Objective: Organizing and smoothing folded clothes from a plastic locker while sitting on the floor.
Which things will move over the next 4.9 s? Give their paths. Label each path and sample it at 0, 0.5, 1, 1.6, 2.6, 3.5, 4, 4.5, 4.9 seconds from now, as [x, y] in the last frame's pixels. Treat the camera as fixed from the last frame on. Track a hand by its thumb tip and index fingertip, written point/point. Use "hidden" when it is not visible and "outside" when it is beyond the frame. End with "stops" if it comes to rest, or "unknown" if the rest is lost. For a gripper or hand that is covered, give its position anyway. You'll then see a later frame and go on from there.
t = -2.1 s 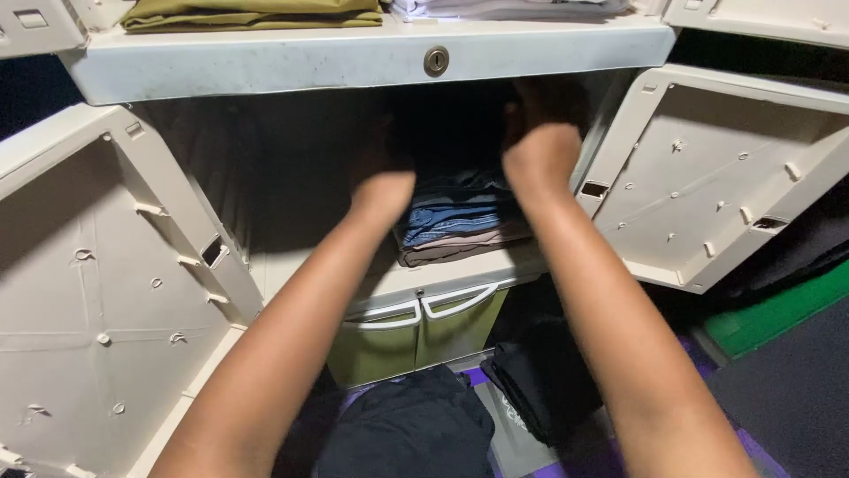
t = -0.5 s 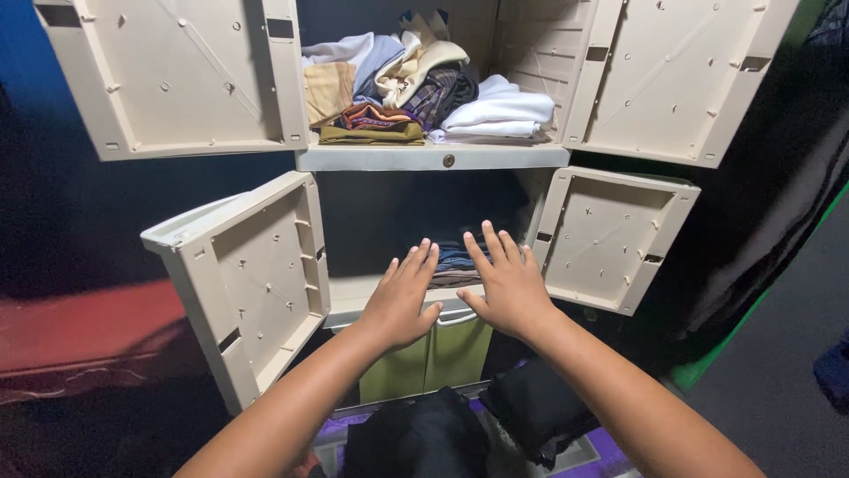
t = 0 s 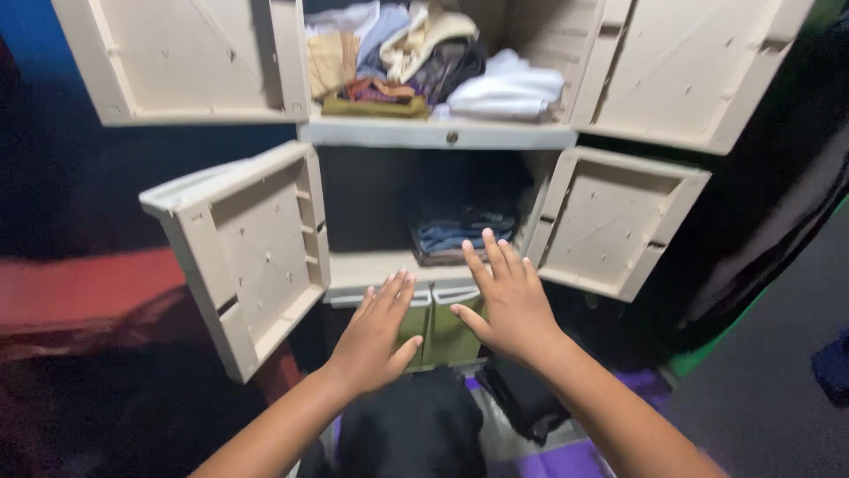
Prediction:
left hand: [421, 339]/[414, 281] [403, 405]/[374, 359] [380, 436]/[350, 408] [388, 411]/[378, 387] [375, 414]/[372, 406] [376, 415]/[378, 409] [378, 428]/[381, 422] [393, 422]/[391, 410] [393, 424]/[391, 410]
right hand: [453, 308]/[467, 245] [453, 383]/[472, 342] [445, 429]/[458, 390] [456, 421]/[471, 396] [457, 420]/[459, 406] [450, 410]/[454, 385] [448, 412]/[456, 384] [444, 412]/[457, 383] [447, 413]/[449, 388]

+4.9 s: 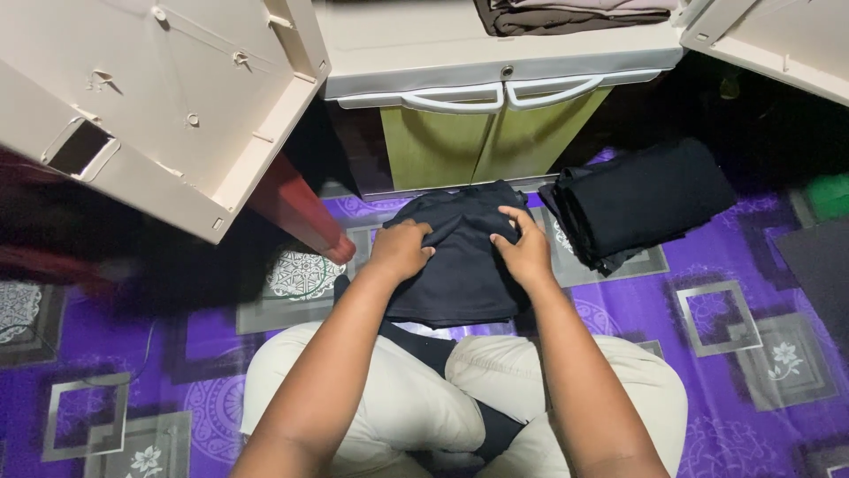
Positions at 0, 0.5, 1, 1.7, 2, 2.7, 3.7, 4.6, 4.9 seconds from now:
left hand: [431, 248]/[429, 231] [436, 245]/[433, 225] [452, 240]/[453, 223] [459, 248]/[470, 235] [459, 246]/[475, 238] [454, 252]/[471, 240] [428, 206]/[432, 208] [428, 249]/[406, 216] [421, 253]/[410, 213]
right hand: [496, 238]/[502, 209] [500, 231]/[491, 212] [497, 234]/[485, 219] [491, 240]/[482, 225] [489, 239]/[481, 222] [476, 269]/[467, 237] [486, 249]/[493, 219] [485, 256]/[506, 227] [484, 260]/[505, 231]

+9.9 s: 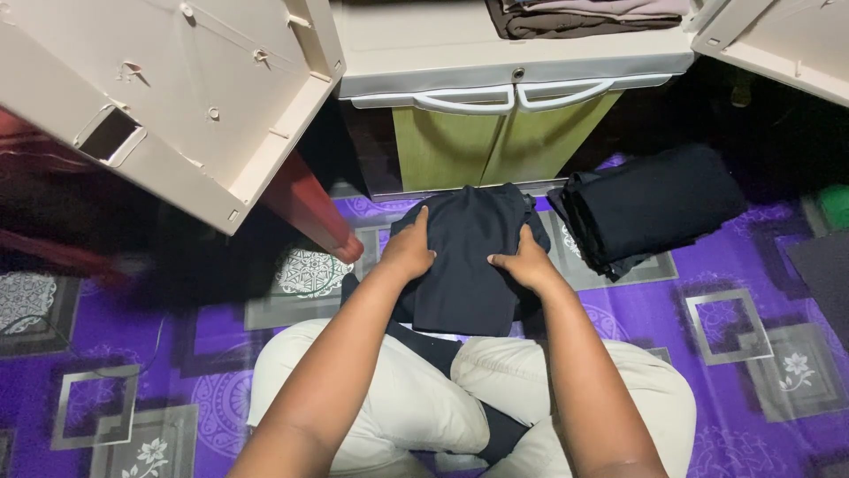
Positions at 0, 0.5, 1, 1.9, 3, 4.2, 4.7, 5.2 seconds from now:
left hand: [431, 253]/[422, 209] [431, 253]/[422, 210] [431, 252]/[422, 210] [431, 241]/[414, 217] [438, 252]/[416, 242] [440, 259]/[420, 236] [453, 241]/[442, 215] [479, 270]/[465, 238]
right hand: [491, 258]/[521, 228] [490, 258]/[518, 228] [492, 259]/[519, 229] [491, 258]/[521, 227] [490, 260]/[521, 228] [491, 245]/[517, 221] [512, 241]/[533, 223] [513, 241]/[529, 229]

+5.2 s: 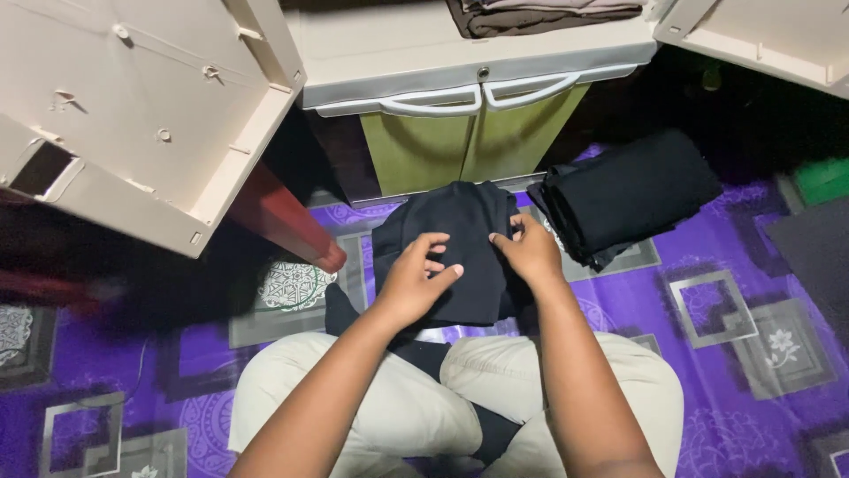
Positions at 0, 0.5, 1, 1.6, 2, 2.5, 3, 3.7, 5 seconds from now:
left hand: [459, 272]/[444, 240] [454, 261]/[442, 247] [458, 256]/[449, 246] [463, 256]/[463, 239] [475, 255]/[476, 238] [475, 247]/[475, 237] [448, 235]/[448, 222] [486, 265]/[489, 244] [481, 258]/[472, 232]
right hand: [494, 239]/[509, 226] [499, 244]/[512, 232] [491, 244]/[507, 231] [483, 240]/[484, 227] [485, 239]/[485, 221] [490, 249]/[465, 229] [505, 230]/[513, 221] [487, 231]/[517, 211] [502, 220]/[506, 213]

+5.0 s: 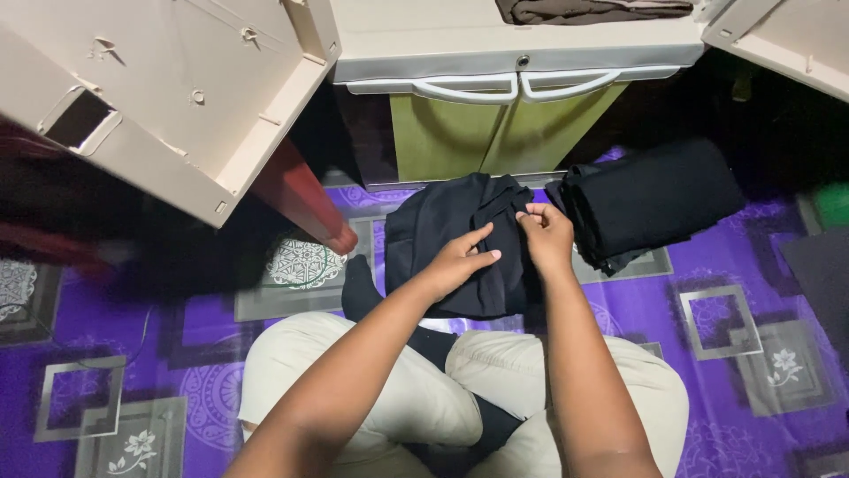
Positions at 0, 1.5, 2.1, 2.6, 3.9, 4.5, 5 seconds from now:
left hand: [499, 253]/[490, 225] [486, 232]/[472, 218] [465, 232]/[463, 220] [470, 239]/[467, 219] [474, 241]/[445, 218] [479, 245]/[477, 245] [474, 236]/[472, 241]
right hand: [519, 216]/[524, 209] [491, 254]/[478, 209] [487, 250]/[474, 210] [489, 238]/[492, 214] [452, 278]/[479, 213] [455, 270]/[479, 204] [453, 271]/[481, 204]

